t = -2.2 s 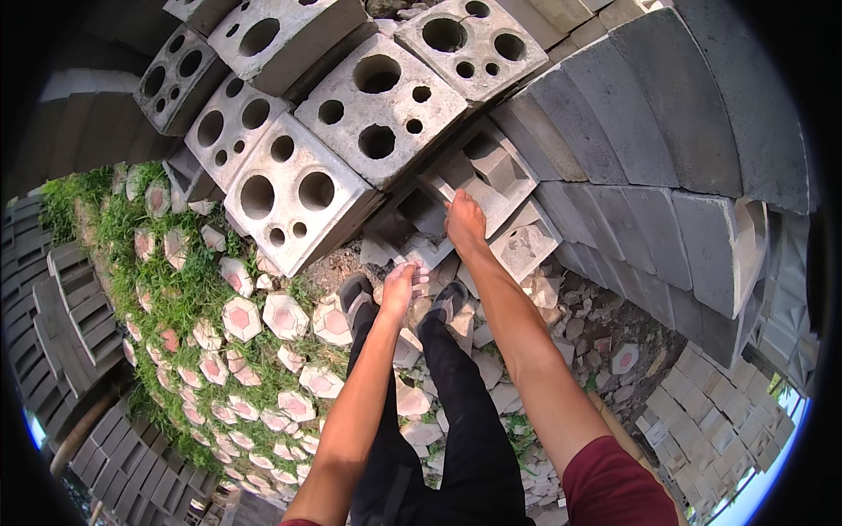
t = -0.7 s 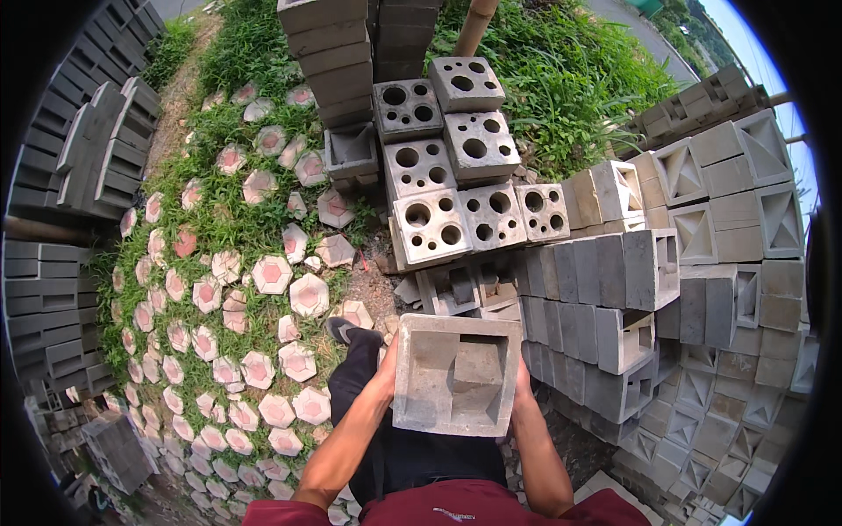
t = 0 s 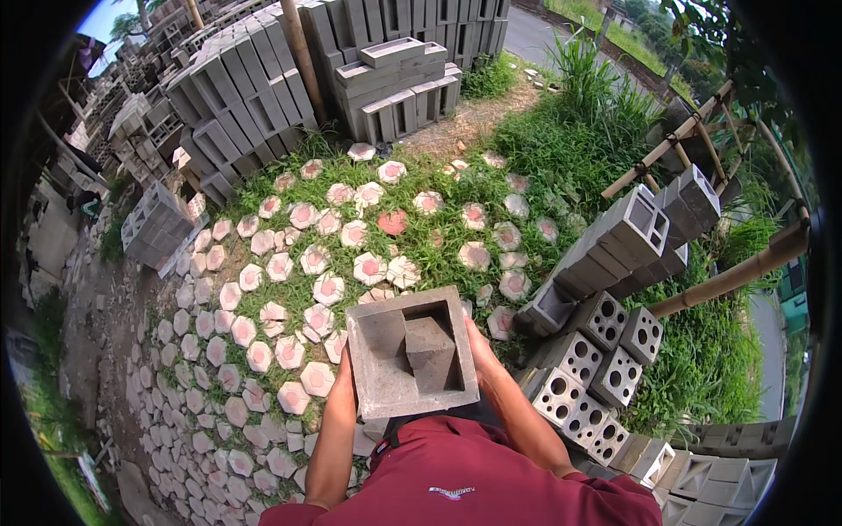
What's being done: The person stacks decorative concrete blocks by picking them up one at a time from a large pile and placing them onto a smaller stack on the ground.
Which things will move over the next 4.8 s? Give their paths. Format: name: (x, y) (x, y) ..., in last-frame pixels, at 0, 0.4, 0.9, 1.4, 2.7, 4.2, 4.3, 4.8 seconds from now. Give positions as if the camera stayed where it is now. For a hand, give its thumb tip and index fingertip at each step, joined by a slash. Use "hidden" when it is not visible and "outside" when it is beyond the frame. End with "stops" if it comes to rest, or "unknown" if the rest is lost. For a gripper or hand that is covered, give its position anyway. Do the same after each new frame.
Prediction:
brownish-gray decorative concrete block: (412, 352) (351, 295) (318, 205) (281, 186) (172, 188) (104, 224) stops
right hand: (464, 314)/(440, 323) (379, 238)/(363, 253) (338, 139)/(321, 150) (291, 134)/(282, 147) (172, 159)/(178, 175) (109, 195)/(110, 207) (106, 198)/(108, 209) (101, 204)/(106, 214)

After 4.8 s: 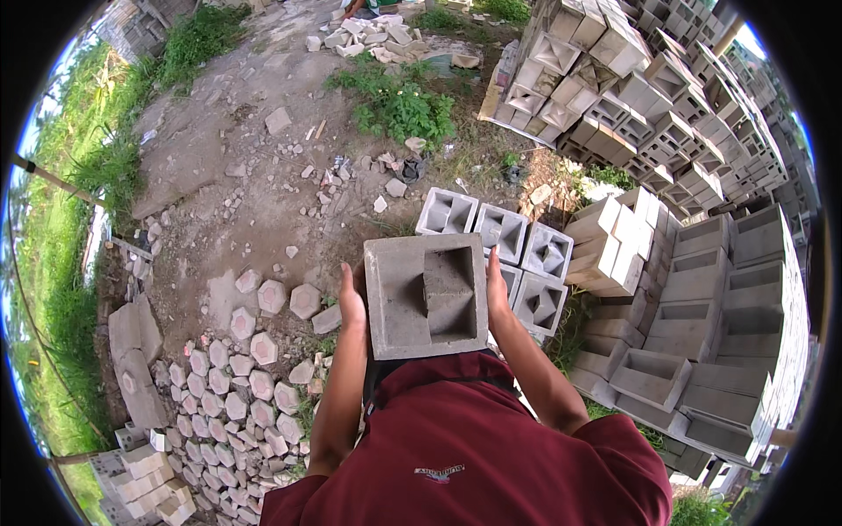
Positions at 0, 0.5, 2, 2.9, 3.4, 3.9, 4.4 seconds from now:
brownish-gray decorative concrete block: (426, 296) (424, 239) (443, 225) (445, 226) (443, 227) (443, 219) (450, 211)
left hand: (343, 264)/(373, 257) (392, 208)/(408, 218) (411, 204)/(422, 216) (416, 202)/(427, 214) (417, 199)/(429, 210) (419, 195)/(426, 209) (436, 184)/(437, 197)
right hand: (498, 250)/(470, 259) (485, 219)/(475, 223) (485, 207)/(480, 219) (486, 211)/(483, 218) (482, 217)/(479, 223) (482, 204)/(482, 215) (450, 236)/(455, 247)

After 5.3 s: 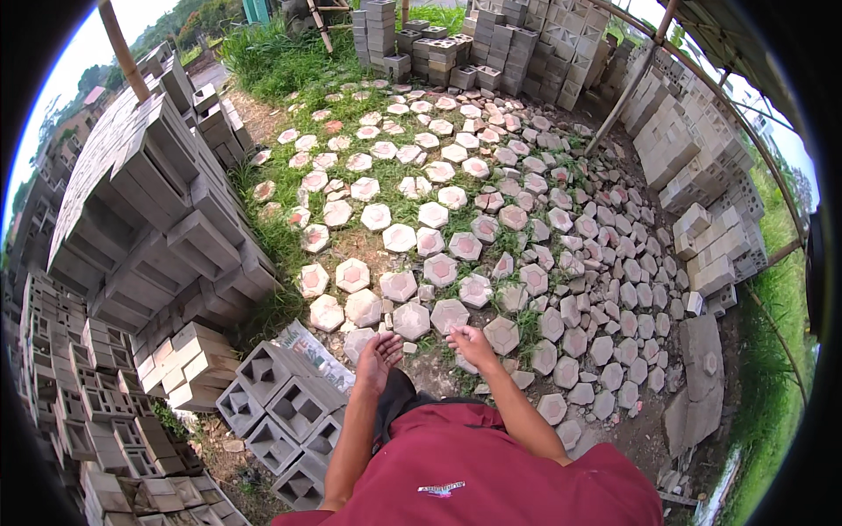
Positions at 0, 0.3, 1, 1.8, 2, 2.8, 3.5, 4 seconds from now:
left hand: (375, 335)/(391, 334) (383, 284)/(398, 288) (369, 147)/(378, 154) (442, 90)/(446, 94) (446, 83)/(451, 87) (462, 51)/(465, 56) (474, 37)/(477, 40) (469, 23)/(472, 25)
right hand: (450, 330)/(448, 335) (443, 294)/(440, 300) (422, 166)/(420, 174) (468, 99)/(466, 106) (478, 93)/(476, 99) (487, 56)/(484, 61) (497, 45)/(495, 49) (489, 35)/(487, 38)

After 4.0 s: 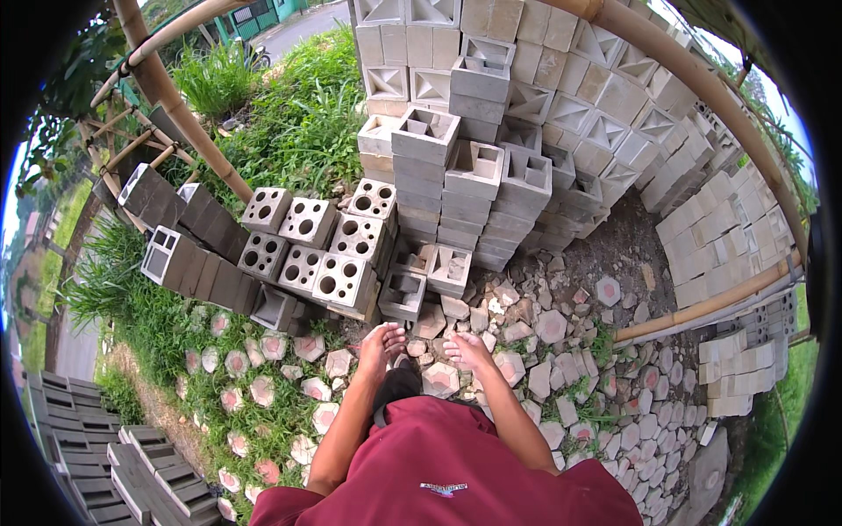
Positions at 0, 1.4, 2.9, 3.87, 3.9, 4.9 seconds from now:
light gray decorative concrete block: (426, 134) (422, 137) (333, 418) outside outside outside
left hand: (385, 324)/(395, 326) (396, 119)/(401, 131) (328, 474)/(320, 460) outside outside outside
right hand: (454, 332)/(450, 338) (464, 127)/(452, 129) (310, 358)/(316, 378) outside outside outside

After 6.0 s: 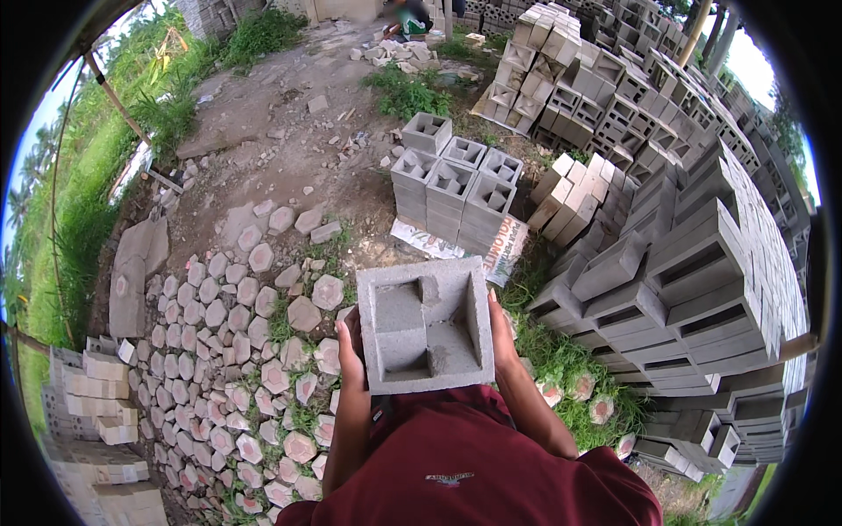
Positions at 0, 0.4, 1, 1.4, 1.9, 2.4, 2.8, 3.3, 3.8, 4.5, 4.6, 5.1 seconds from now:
light gray decorative concrete block: (425, 325) (380, 173) (372, 98) (382, 98) (399, 139) (410, 161) (413, 160) (416, 159) (416, 160) (417, 148) stops
left hand: (340, 321)/(365, 304) (336, 186)/(358, 192) (347, 121)/(359, 123) (361, 118)/(371, 120) (385, 148)/(392, 153) (390, 168)/(396, 176) (392, 168)/(398, 177) (396, 165)/(402, 173) (394, 165)/(400, 174) (391, 144)/(397, 155) (395, 137)/(401, 150) (404, 137)/(412, 146)
right hand: (495, 295)/(471, 296) (453, 191)/(435, 199) (426, 114)/(415, 125) (429, 113)/(418, 127) (433, 157)/(424, 167) (440, 171)/(445, 188) (442, 169)/(453, 185) (442, 171)/(452, 186) (443, 172)/(450, 184) (448, 151)/(456, 160) (448, 143)/(456, 152) (440, 137)/(447, 150)

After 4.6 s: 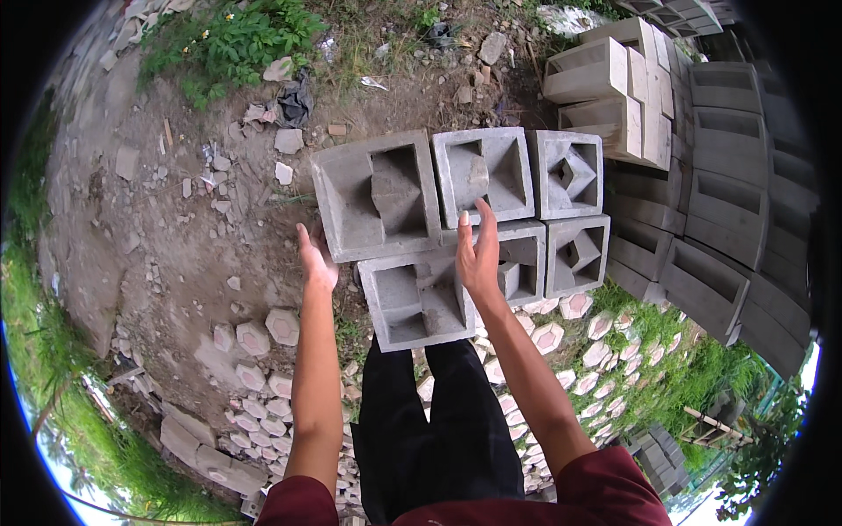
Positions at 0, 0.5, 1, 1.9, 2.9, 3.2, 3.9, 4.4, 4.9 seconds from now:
left hand: (299, 225)/(326, 218) (315, 206)/(340, 200) (315, 206)/(340, 201) (314, 222)/(338, 214) (373, 274)/(356, 257) (397, 328)/(401, 308) (454, 466)/(461, 446) (526, 516)/(525, 510) (587, 500)/(581, 496)
right hand: (465, 217)/(480, 202) (425, 199)/(443, 193) (421, 200)/(443, 193) (504, 226)/(480, 215) (485, 287)/(490, 276) (516, 347)/(516, 336) (511, 501)/(514, 483) (519, 520)/(516, 510) (547, 520)/(545, 513)

